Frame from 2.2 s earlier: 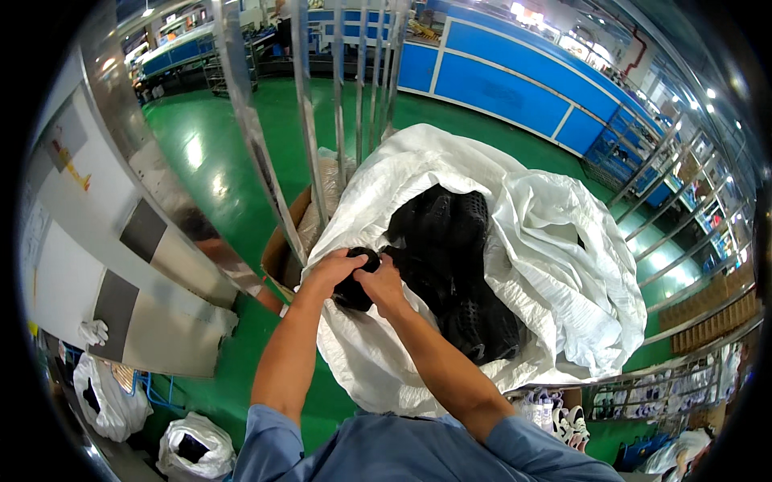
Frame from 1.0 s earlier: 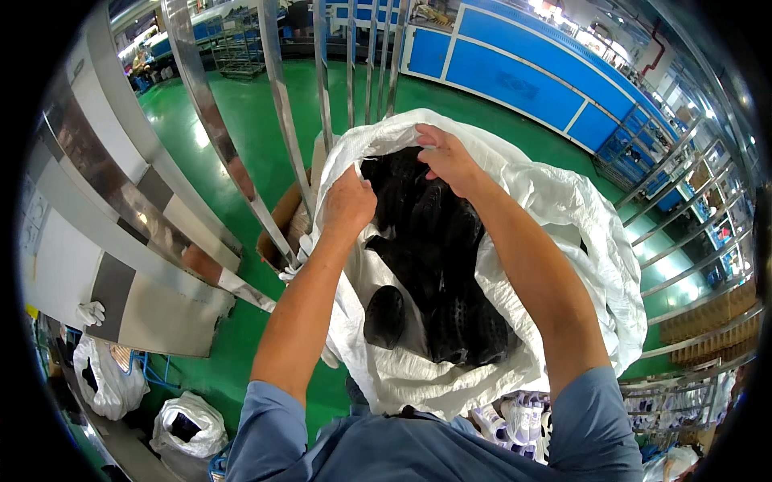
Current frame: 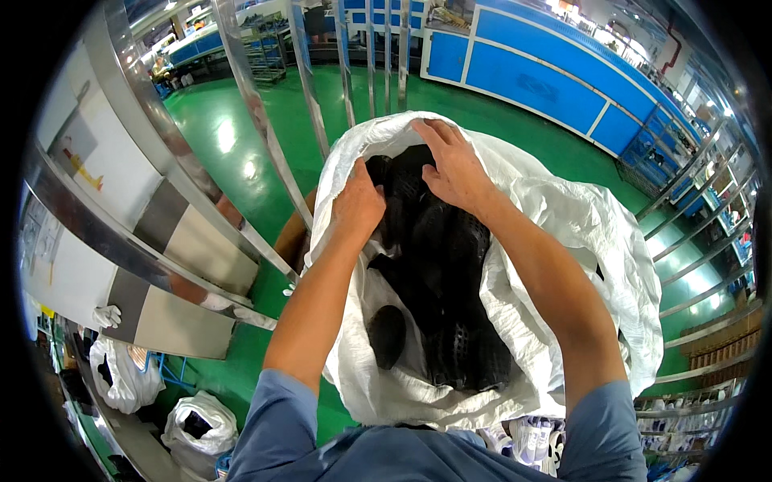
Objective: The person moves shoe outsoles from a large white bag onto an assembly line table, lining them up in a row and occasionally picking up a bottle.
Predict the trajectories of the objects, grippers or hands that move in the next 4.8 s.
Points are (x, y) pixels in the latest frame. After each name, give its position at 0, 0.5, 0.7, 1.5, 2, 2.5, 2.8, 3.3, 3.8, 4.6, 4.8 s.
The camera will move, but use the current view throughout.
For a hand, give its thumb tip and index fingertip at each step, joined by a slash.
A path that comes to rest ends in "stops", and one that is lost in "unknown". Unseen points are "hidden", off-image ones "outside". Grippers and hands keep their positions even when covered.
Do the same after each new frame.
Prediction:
stack of black perforated shoe pieces: (379, 175) (381, 185) (383, 189) (371, 181) (371, 301) (181, 422) (161, 430) (132, 413) (124, 431) (126, 451) (122, 441)
large white woven bag: (432, 271) (436, 272) (430, 273) (416, 287) (416, 287) (416, 287) (416, 287) hidden hidden hidden hidden
left hand: (377, 189)/(361, 162) (372, 193)/(357, 160) (371, 196)/(352, 165) (367, 197)/(350, 180) (370, 347)/(319, 298) (204, 458)/(169, 436) (192, 459)/(161, 449) (127, 421)/(134, 422) (125, 438)/(136, 444) (125, 457)/(138, 465) (120, 448)/(136, 457)
right hand: (432, 164)/(418, 124) (420, 168)/(417, 147) (415, 170)/(410, 153) (368, 174)/(374, 145) (396, 338)/(373, 248) (194, 428)/(202, 384) (145, 421)/(148, 402) (118, 402)/(126, 393) (122, 429)/(115, 419) (122, 445)/(120, 445) (117, 436)/(117, 436)

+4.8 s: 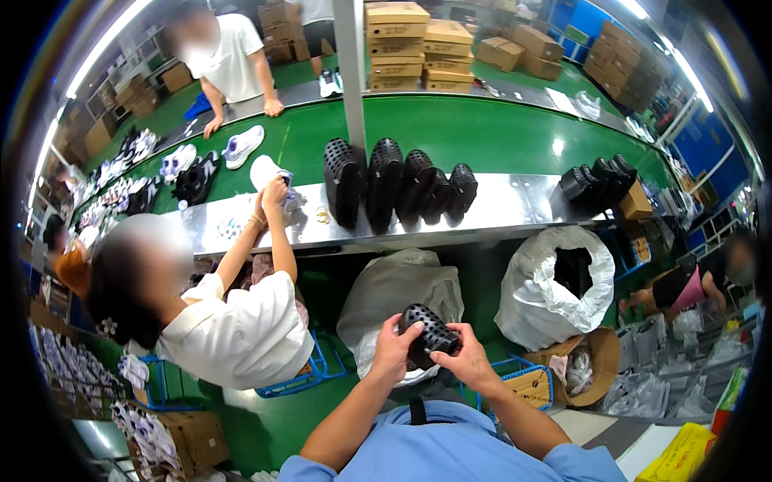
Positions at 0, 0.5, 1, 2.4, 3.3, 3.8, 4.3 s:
stack of black perforated shoe pieces: (428, 335) (446, 370) (484, 296) (436, 184) stops
left hand: (420, 323)/(401, 314) (447, 361)/(449, 327) (456, 285)/(447, 266) (441, 214)/(415, 215) (444, 218)/(422, 221) (455, 392)/(444, 404) (403, 412)/(399, 419)
right hand: (431, 356)/(448, 328) (457, 345)/(457, 323) (478, 279)/(469, 266) (426, 166)/(422, 170) (465, 173)/(465, 174) (518, 309)/(518, 296) (506, 361)/(519, 352)

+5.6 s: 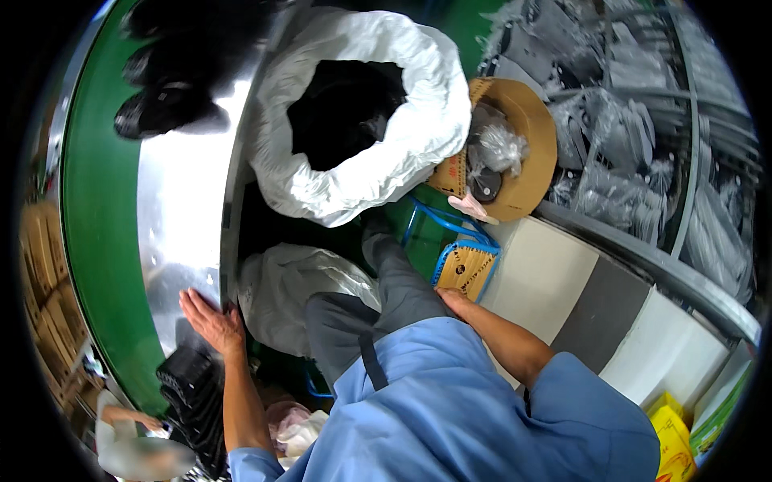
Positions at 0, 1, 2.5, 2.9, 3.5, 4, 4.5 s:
clear glass tea bottle: hidden (464, 250) (444, 244) (416, 258) (492, 349) (452, 342) (397, 329)
round black and silver bottle lid: hidden (466, 250) hidden (409, 275) (480, 319) (450, 329) (383, 347)
left hand: (224, 306)/(188, 290) (331, 286)/(331, 277) (427, 264)/(434, 253) (391, 288)/(403, 259) (481, 371)/(499, 282) (506, 430)/(534, 404) (351, 435)/(528, 443)
right hand: (433, 285)/(434, 295) (480, 301)/(486, 303) (468, 292)/(475, 294) (469, 291)/(478, 294) (425, 323)/(476, 275) (408, 359)/(443, 315) (348, 330)/(405, 239)

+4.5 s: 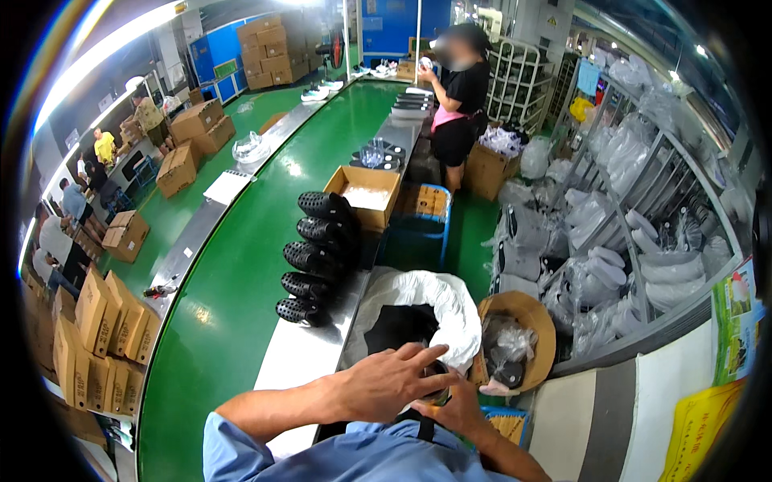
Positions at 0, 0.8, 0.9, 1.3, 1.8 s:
clear glass tea bottle: (434, 388) (442, 382) (446, 382) (481, 402) (488, 389)
round black and silver bottle lid: (427, 372) (355, 350) (336, 368) (326, 419) (331, 406)
left hand: (417, 397)/(461, 366) (368, 368)/(353, 340) (350, 382)/(334, 364) (335, 426)/(322, 420) (339, 418)/(330, 399)
right hand: (414, 405)/(436, 364) (422, 404)/(448, 360) (430, 406)/(455, 356) (456, 437)/(484, 358) (469, 410)/(490, 384)

